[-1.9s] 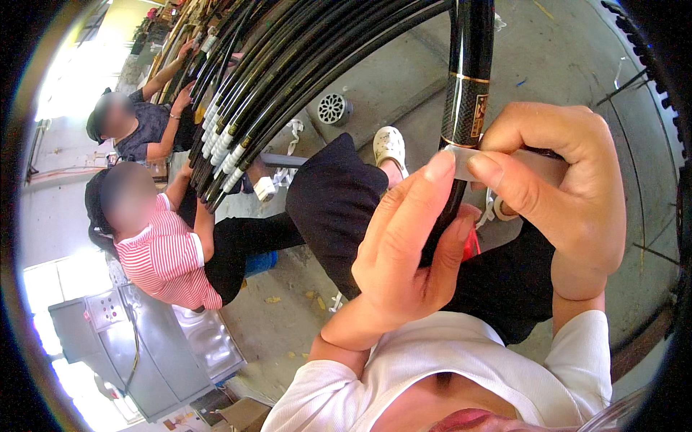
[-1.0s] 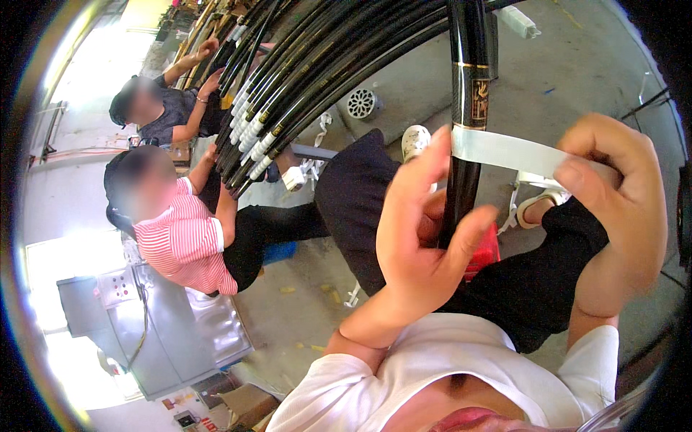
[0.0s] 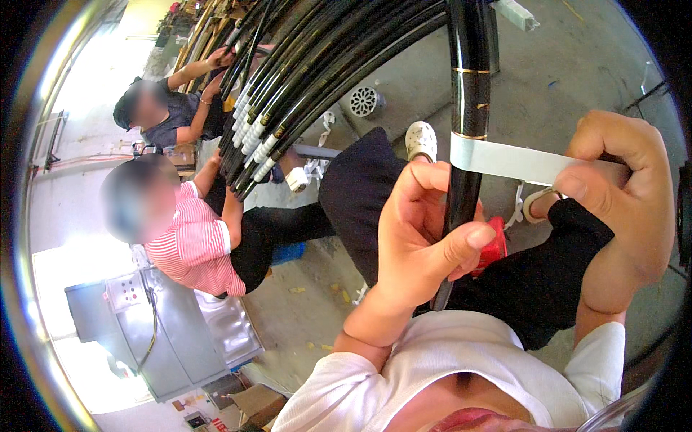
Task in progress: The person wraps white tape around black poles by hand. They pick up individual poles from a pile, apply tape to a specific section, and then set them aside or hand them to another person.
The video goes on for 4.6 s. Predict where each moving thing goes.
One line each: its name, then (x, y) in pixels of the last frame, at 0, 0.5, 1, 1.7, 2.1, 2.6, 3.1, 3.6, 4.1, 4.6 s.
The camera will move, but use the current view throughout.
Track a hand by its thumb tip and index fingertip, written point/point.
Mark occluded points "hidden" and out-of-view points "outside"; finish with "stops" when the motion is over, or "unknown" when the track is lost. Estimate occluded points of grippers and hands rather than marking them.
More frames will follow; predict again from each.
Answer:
black pole with gold label: (469, 121) (478, 130) (481, 126) (474, 129) (484, 134) (485, 135) (491, 127) (513, 100) (503, 81) (510, 69)
roll of white tape: (592, 176) (577, 169) (575, 173) (598, 185) (589, 175) (578, 178) (543, 170) (474, 147) (470, 125) (475, 119)
left hand: (487, 236)/(454, 185) (472, 227)/(480, 188) (470, 219)/(469, 186) (482, 235)/(455, 195) (464, 248)/(480, 200) (481, 249)/(465, 190) (486, 240)/(468, 184) (468, 214)/(493, 179) (489, 204)/(454, 167) (467, 186)/(493, 172)
right hand: (556, 182)/(579, 182) (538, 171)/(562, 172) (539, 173)/(561, 170) (568, 193)/(579, 168) (555, 184)/(571, 173) (540, 179)/(561, 178) (509, 160)/(523, 163) (516, 134)/(479, 117) (499, 131)/(474, 104) (508, 128)/(479, 105)

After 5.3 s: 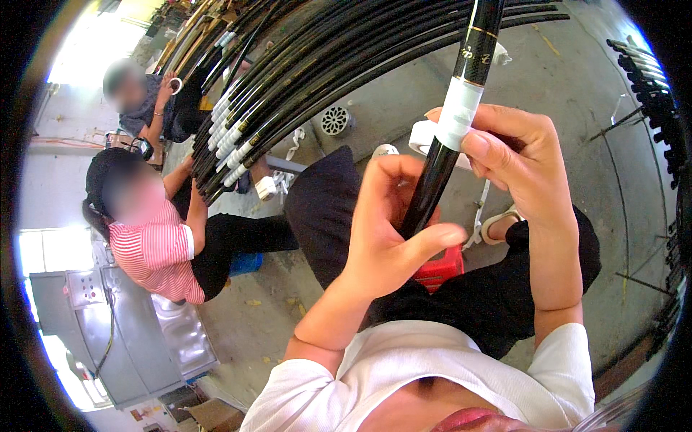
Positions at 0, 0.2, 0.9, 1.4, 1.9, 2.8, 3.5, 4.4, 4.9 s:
black pole with gold label: (465, 95) (472, 92) (461, 91) (459, 91) (464, 92) (457, 92) (443, 104) (444, 91) (411, 65)
roll of white tape: (437, 140) (439, 142) (434, 137) (429, 135) (431, 149) (470, 156) (469, 170) (446, 139) (406, 147)
left hand: (439, 204)/(434, 165) (432, 198)/(445, 168) (417, 191)/(442, 166) (430, 199)/(419, 165) (432, 202)/(449, 182) (440, 204)/(415, 174) (413, 214)/(404, 186) (383, 206)/(446, 213) (384, 198)/(385, 177)
right hand: (465, 133)/(443, 115) (466, 133)/(445, 115) (462, 141)/(444, 120) (459, 143)/(445, 118) (459, 156)/(448, 130) (460, 162)/(449, 133) (454, 168)/(453, 164) (497, 77)/(438, 106) (416, 100)/(399, 115)

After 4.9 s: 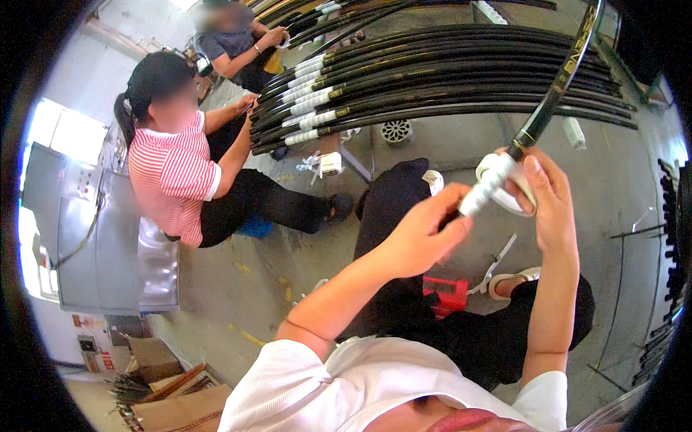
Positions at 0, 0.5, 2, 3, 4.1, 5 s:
black pole with gold label: (535, 124) (428, 69) hidden hidden hidden hidden
black pole with gold label: hidden hidden hidden hidden (675, 221) (510, 134)
roll of white tape: (506, 186) (485, 196) (508, 189) (619, 370) hidden (529, 177)
left hand: (471, 220)/(472, 202) (342, 138)/(333, 122) (327, 134)/(326, 120) (409, 195)/(412, 192) (617, 292)/(631, 243) (491, 221)/(478, 170)
right hand: (533, 154)/(507, 158) (497, 165)/(481, 181) (507, 174)/(499, 169) unknown

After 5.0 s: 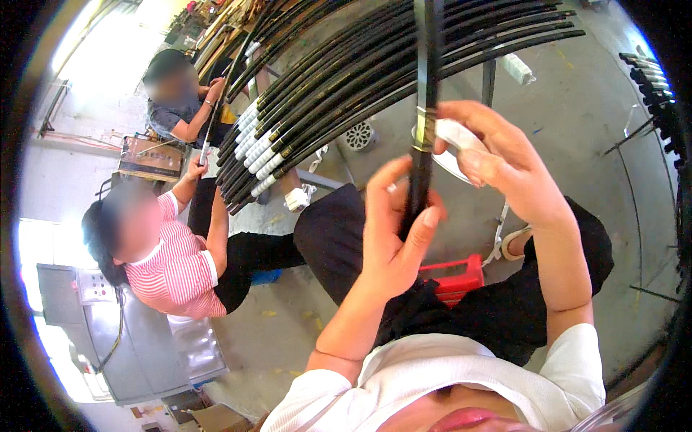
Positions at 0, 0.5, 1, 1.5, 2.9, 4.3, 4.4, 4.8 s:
black pole with gold label: (426, 113) (389, 101) (403, 97) (448, 125) (471, 160) (434, 168) (442, 172) (443, 178)
roll of white tape: (460, 151) (466, 170) (469, 185) (471, 174) (500, 201) (531, 202) (544, 211) (532, 200)
left hand: (438, 211)/(409, 164) (457, 178)/(430, 150) (441, 179)/(426, 162) (450, 212)/(417, 167) (459, 243)/(443, 196) (453, 245)/(422, 217) (452, 246)/(427, 221) (439, 248)/(439, 226)
right hand: (461, 155)/(439, 117) (490, 192)/(471, 124) (474, 191)/(470, 180) (469, 180)/(476, 183) (479, 198)/(492, 214) (510, 212)/(524, 208) (513, 217)/(532, 213) (504, 200)/(524, 210)

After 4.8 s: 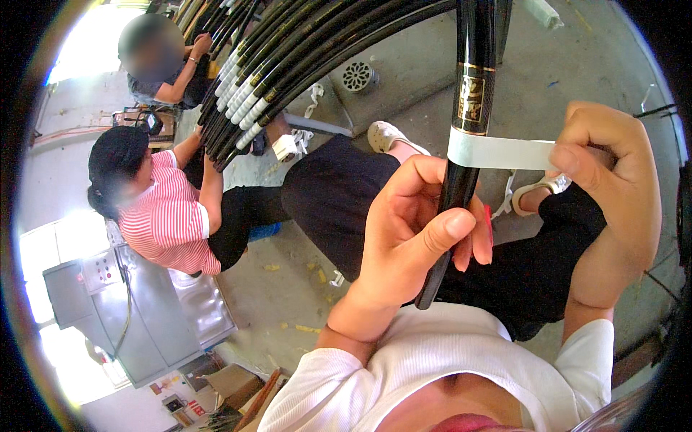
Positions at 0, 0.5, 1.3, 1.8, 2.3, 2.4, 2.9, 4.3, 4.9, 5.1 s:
black pole with gold label: (470, 117) (465, 121) (487, 126) (476, 116) (487, 123) (493, 120) (513, 117) (507, 75) (520, 70) (528, 76)
roll of white tape: (584, 162) (587, 183) (571, 174) (561, 169) (564, 169) (565, 167) (489, 148) (486, 110) (489, 103) (488, 102)
left hand: (465, 216)/(463, 182) (481, 233)/(456, 177) (487, 221)/(473, 181) (488, 207)/(448, 166) (486, 221)/(454, 174) (487, 222)/(458, 174) (506, 246)/(486, 169) (490, 189)/(457, 149) (494, 199)/(483, 151) (477, 195)/(488, 174)
right hand: (551, 156)/(569, 173) (548, 181)/(572, 188) (529, 166)/(550, 184) (526, 169)/(550, 182) (526, 168)/(553, 184) (527, 165)/(552, 180) (521, 159)/(490, 131) (509, 117)/(487, 90) (528, 126)/(491, 94) (530, 135)/(488, 101)

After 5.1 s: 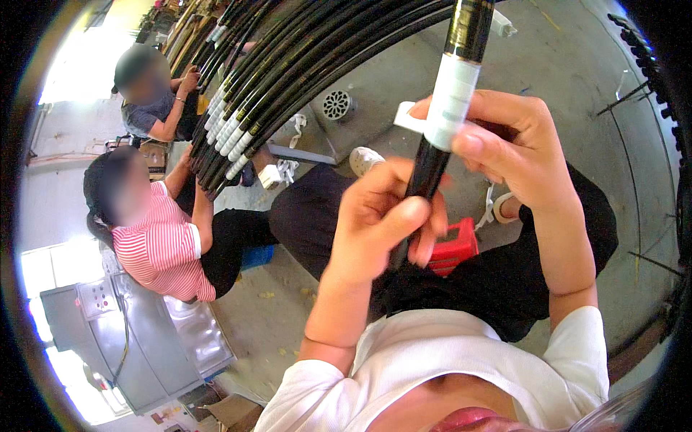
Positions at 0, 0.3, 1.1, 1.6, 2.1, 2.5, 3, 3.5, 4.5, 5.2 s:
black pole with gold label: (454, 89) (445, 81) (460, 92) (432, 85) (418, 90) (486, 116) (436, 109) (426, 90) (344, 44) (303, 52)
roll of white tape: (417, 119) (413, 118) (417, 134) (412, 120) (438, 126) (452, 165) (471, 149) (407, 141) (435, 139) (453, 145)
left hand: (420, 199)/(435, 181) (434, 192)/(418, 169) (414, 202)/(433, 179) (435, 192)/(427, 165) (446, 184)/(397, 164) (431, 220)/(462, 211) (423, 197)/(412, 175) (425, 189)/(427, 172) (318, 149)/(307, 141) (239, 120)/(229, 107)
right hand: (450, 140)/(423, 118) (441, 136)/(426, 114) (450, 146)/(428, 130) (435, 140)/(414, 123) (431, 149)/(415, 119) (459, 211)/(427, 154) (458, 146)/(453, 148) (414, 150)/(403, 150) (439, 100)/(429, 131) (449, 112)/(445, 138)

